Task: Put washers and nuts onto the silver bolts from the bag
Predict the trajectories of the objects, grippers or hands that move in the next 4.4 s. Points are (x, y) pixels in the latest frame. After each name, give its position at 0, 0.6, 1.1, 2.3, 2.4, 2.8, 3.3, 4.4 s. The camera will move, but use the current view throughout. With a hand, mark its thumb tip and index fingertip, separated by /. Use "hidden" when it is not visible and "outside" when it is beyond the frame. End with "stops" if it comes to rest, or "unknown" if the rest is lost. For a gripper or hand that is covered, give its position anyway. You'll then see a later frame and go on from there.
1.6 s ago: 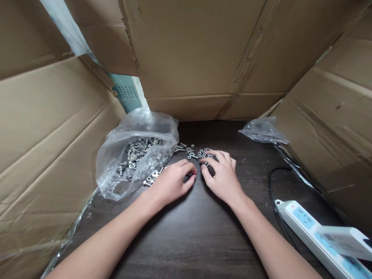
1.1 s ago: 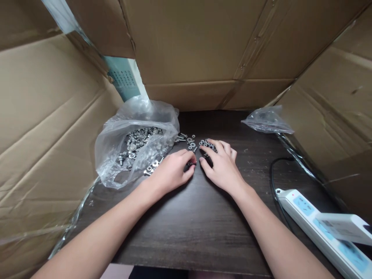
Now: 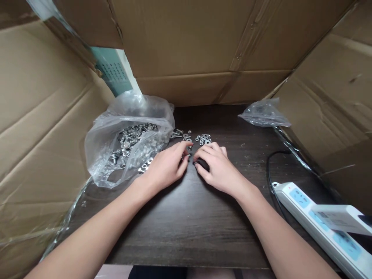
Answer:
silver bolt: (188, 157) hidden hidden (195, 157) (194, 156) (193, 154) (191, 152) (200, 163)
small silver nut: (194, 163) hidden hidden hidden (198, 155) (196, 153) (193, 150) (201, 161)
left hand: (186, 158)/(192, 146) (189, 160)/(196, 141) (191, 157)/(195, 138) (196, 159)/(201, 151) (195, 159)/(199, 154) (194, 160)/(193, 160) (194, 156)/(189, 162) (213, 177)/(208, 174)
right hand: (197, 164)/(194, 162) (199, 157)/(191, 158) (197, 156)/(192, 156) (200, 153)/(203, 163) (200, 153)/(203, 162) (198, 152)/(211, 166) (204, 151)/(221, 166) (212, 162)/(210, 150)

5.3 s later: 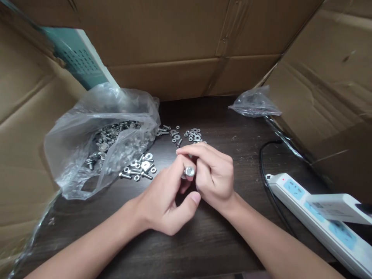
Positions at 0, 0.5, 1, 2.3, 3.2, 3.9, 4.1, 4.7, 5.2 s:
silver bolt: (188, 173) (165, 163) (182, 172) (178, 156) (180, 158) (187, 187) (193, 195) (194, 196) (192, 185)
small silver nut: (189, 171) (166, 162) (183, 172) hidden hidden (189, 188) (195, 196) (196, 198) (194, 186)
left hand: (196, 194)/(191, 185) (175, 166)/(167, 171) (188, 176)/(179, 179) (176, 159)/(176, 162) (177, 157)/(175, 163) (180, 185)/(192, 187) (186, 193)/(200, 193) (185, 192)/(202, 190) (184, 185)/(203, 181)
right hand: (198, 155)/(178, 154) (192, 163)/(192, 177) (188, 165)/(194, 177) (180, 157)/(189, 168) (182, 149)/(186, 165) (197, 160)/(193, 150) (203, 156)/(190, 165) (195, 165)/(198, 180) (191, 163)/(195, 176)

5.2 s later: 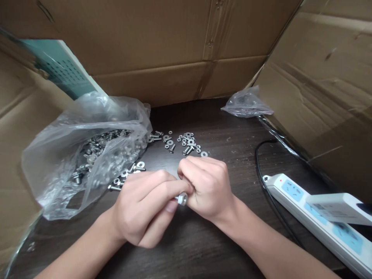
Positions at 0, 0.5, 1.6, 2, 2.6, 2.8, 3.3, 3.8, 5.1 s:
silver bolt: (181, 198) (178, 189) (174, 166) (172, 163) (172, 164) stops
small silver nut: (183, 199) (180, 189) hidden hidden hidden hidden hidden hidden (172, 164)
left hand: (172, 199)/(192, 193) (170, 193)/(187, 184) (170, 166)/(169, 171) (170, 166)/(171, 166) (168, 165)/(171, 166) (169, 166)/(173, 165) (170, 167)/(172, 167) (169, 167)/(172, 166) (167, 166)/(166, 172)
right hand: (182, 172)/(186, 185) (187, 168)/(189, 182) (177, 164)/(183, 173) (175, 157)/(187, 174) (172, 159)/(183, 174) (173, 159)/(185, 174) (174, 159)/(186, 174) (175, 157)/(182, 173) (183, 160)/(179, 164)

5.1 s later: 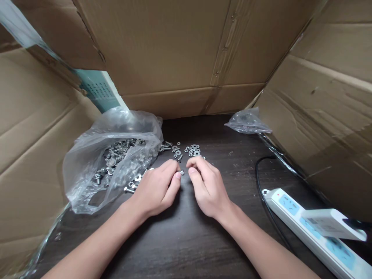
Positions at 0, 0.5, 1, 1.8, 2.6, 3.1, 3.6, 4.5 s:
silver bolt: (181, 173) (180, 173) (186, 183) (189, 191) (187, 185) (181, 174) (183, 172) hidden
small silver nut: (183, 172) (182, 172) (191, 182) (195, 191) (191, 184) hidden hidden hidden
left hand: (178, 173)/(177, 179) (177, 173)/(175, 178) (196, 192)/(187, 193) (203, 206)/(193, 202) (198, 197)/(189, 194) (181, 176)/(180, 177) (183, 176)/(183, 177) (186, 174)/(187, 180)
right hand: (193, 169)/(189, 172) (201, 175)/(193, 189) (202, 177)/(194, 170) (194, 189)/(192, 184) (195, 178)/(186, 174) (184, 171)/(186, 179) (186, 164)/(194, 180) (186, 166)/(196, 181)

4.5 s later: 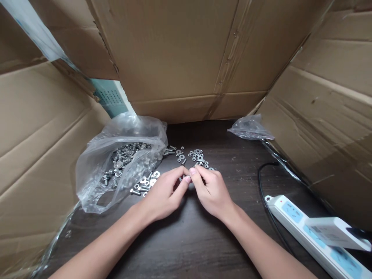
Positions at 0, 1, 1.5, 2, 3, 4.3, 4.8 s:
left hand: (191, 178)/(191, 184) (185, 178)/(185, 180) (185, 177)/(185, 178) (185, 177)/(187, 178) (185, 177)/(187, 177) (186, 177)/(187, 170) (188, 181)/(189, 175)

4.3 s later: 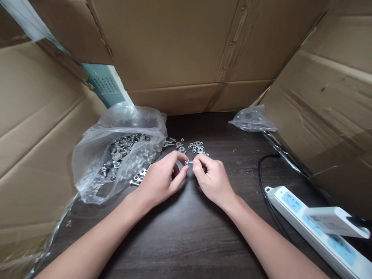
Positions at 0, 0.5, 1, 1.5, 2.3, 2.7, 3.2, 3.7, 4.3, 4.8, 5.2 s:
right hand: (194, 161)/(198, 172) (193, 164)/(194, 171) (193, 160)/(196, 176) (192, 161)/(198, 177) (192, 160)/(197, 177) (192, 160)/(191, 172) (191, 162)/(191, 167) (193, 159)/(195, 173) stops

